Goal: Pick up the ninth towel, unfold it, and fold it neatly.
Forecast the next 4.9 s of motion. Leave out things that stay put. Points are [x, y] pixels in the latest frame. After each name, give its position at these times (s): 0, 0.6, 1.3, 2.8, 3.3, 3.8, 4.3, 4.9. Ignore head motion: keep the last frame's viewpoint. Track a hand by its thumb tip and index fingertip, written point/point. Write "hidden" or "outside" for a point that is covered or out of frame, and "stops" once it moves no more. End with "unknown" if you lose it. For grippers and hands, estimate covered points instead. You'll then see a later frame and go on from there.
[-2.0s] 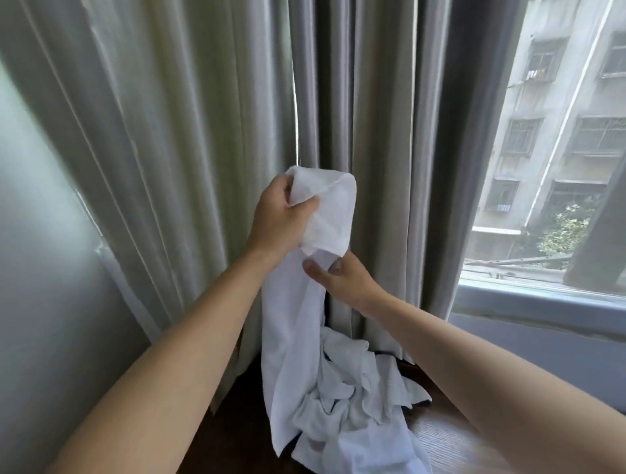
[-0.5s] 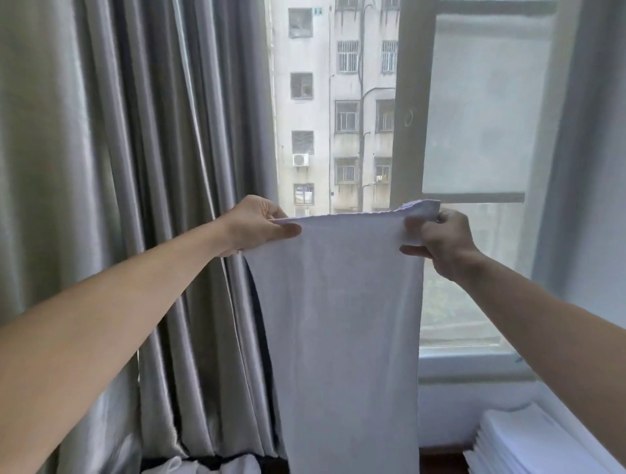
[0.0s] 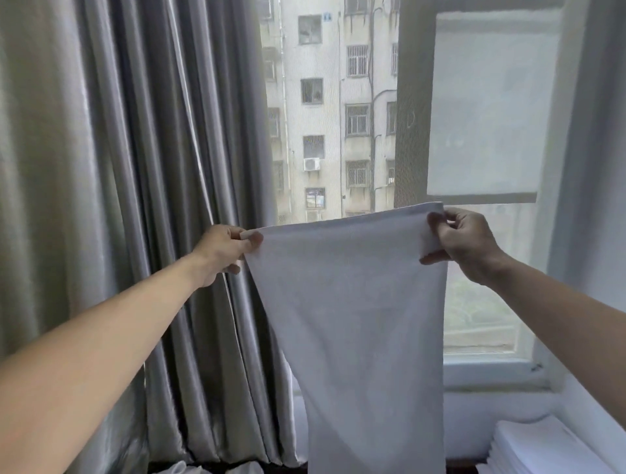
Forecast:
white towel: [362, 337] [353, 337] outside outside outside outside outside outside
left hand: [267, 232]/[260, 244] [265, 232]/[271, 232] [238, 439]/[245, 457] outside outside outside outside [256, 458]/[263, 451]
right hand: [429, 214]/[420, 220] [423, 214]/[418, 220] [491, 431]/[493, 461] outside outside outside outside [456, 439]/[448, 441]

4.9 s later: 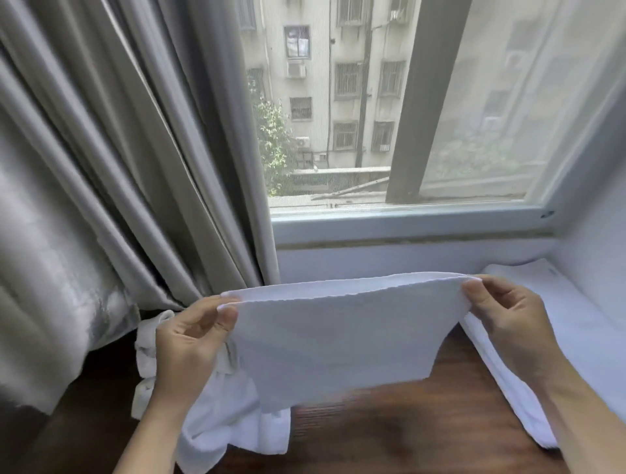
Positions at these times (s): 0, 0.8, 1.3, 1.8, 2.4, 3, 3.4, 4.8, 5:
white towel: [344, 337] [361, 324] [362, 286] [363, 420] [357, 393] [357, 392] [360, 398] [362, 403] [361, 403]
left hand: [231, 310]/[240, 303] [257, 262]/[253, 246] [268, 301]/[267, 303] outside [285, 358]/[285, 354] [295, 382]/[287, 389] [288, 399]/[285, 403] [352, 419]/[334, 365] [351, 413]/[326, 359]
right hand: [470, 283]/[459, 285] [453, 251]/[452, 242] [454, 283]/[454, 282] outside [426, 357]/[421, 360] [420, 375]/[422, 391] [430, 401]/[436, 413] [386, 394]/[391, 362] [387, 392]/[389, 363]

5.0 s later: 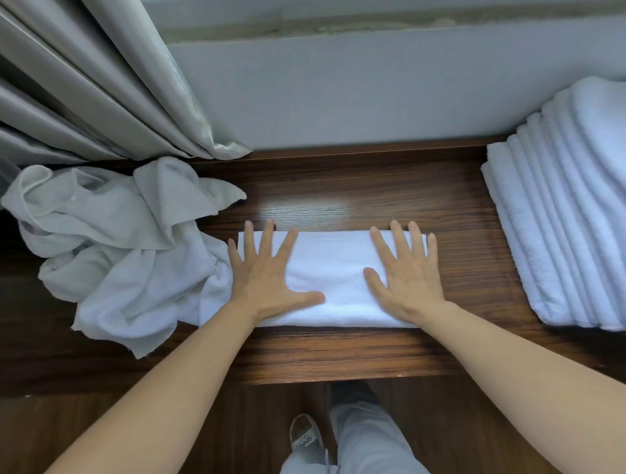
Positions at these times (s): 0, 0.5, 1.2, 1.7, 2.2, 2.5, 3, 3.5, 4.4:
white towel: [335, 279] [333, 291] hidden hidden hidden hidden outside outside outside
left hand: [321, 291]/[293, 228] [279, 253]/[268, 231] [166, 234]/[141, 243] outside outside outside outside outside outside
right hand: [369, 267]/[377, 231] [394, 258]/[397, 243] [481, 218]/[504, 222] unknown

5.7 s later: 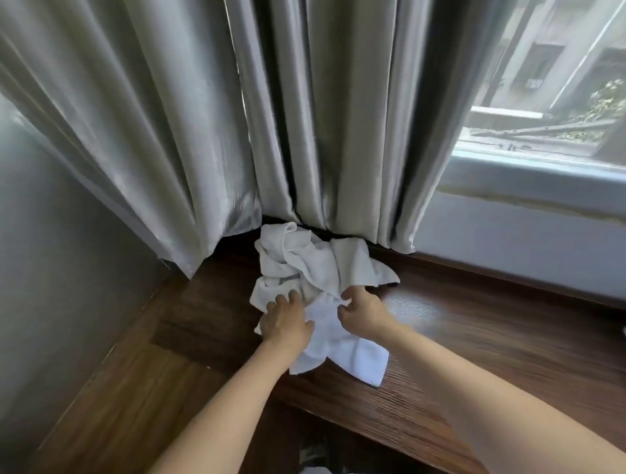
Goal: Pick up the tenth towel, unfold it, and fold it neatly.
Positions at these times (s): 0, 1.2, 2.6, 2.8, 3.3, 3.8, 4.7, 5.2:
off-white towel: [318, 262] [354, 208] [535, 177] [594, 132] [604, 99] outside [625, 129] outside
left hand: [311, 316]/[296, 301] [315, 245]/[273, 211] unknown
right hand: [343, 308]/[344, 299] [331, 155]/[347, 183] outside outside unknown

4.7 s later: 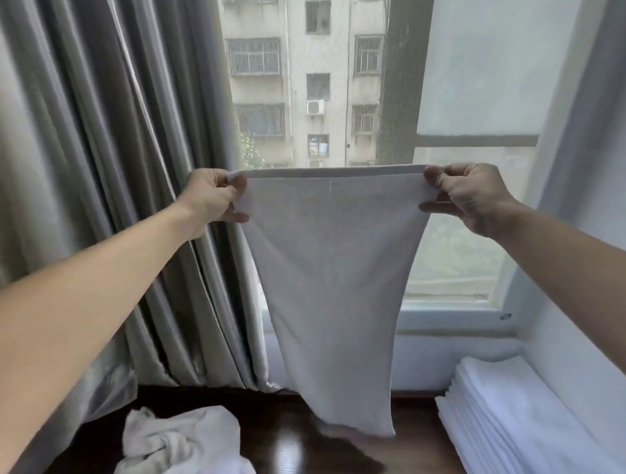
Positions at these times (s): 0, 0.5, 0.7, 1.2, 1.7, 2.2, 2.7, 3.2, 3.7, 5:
off-white towel: [335, 288] [329, 355] [323, 460] outside outside outside outside [336, 400] [338, 422] outside
left hand: [252, 177]/[252, 188] [222, 266]/[230, 272] [206, 376]/[213, 389] outside [270, 430]/[268, 440] [284, 439]/[286, 448] [276, 422]/[277, 421] [265, 369]/[266, 356] [258, 427]/[261, 421] [278, 456]/[259, 451]
right hand: [424, 169]/[424, 179] [465, 260]/[461, 276] [470, 373]/[463, 384] outside [399, 445]/[399, 463] [380, 455]/[385, 465] [393, 442]/[391, 448] [405, 370]/[410, 358] [420, 436]/[418, 431] [392, 467]/outside

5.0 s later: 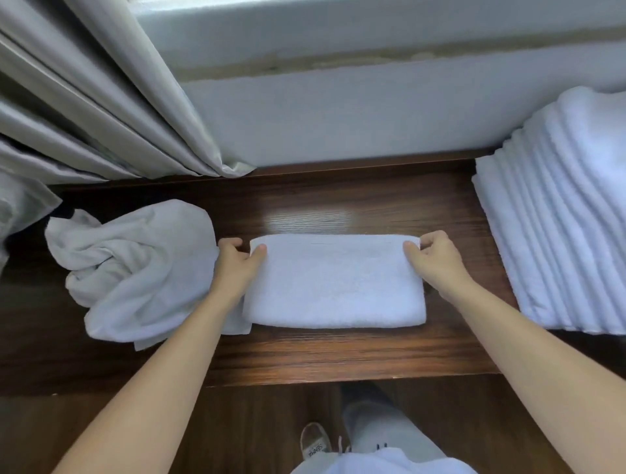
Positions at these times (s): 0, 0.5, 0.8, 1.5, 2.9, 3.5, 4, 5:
off-white towel: [335, 281] [336, 282] [334, 281] [338, 282] [602, 228] outside outside outside
left hand: [263, 245]/[241, 240] [256, 292]/[243, 289] [326, 279]/[318, 248] [274, 245]/[274, 234] [426, 100]/[423, 93] outside outside outside
right hand: [407, 243]/[417, 255] [410, 279]/[418, 276] [334, 280]/[335, 250] [402, 254]/[393, 237] outside outside outside outside

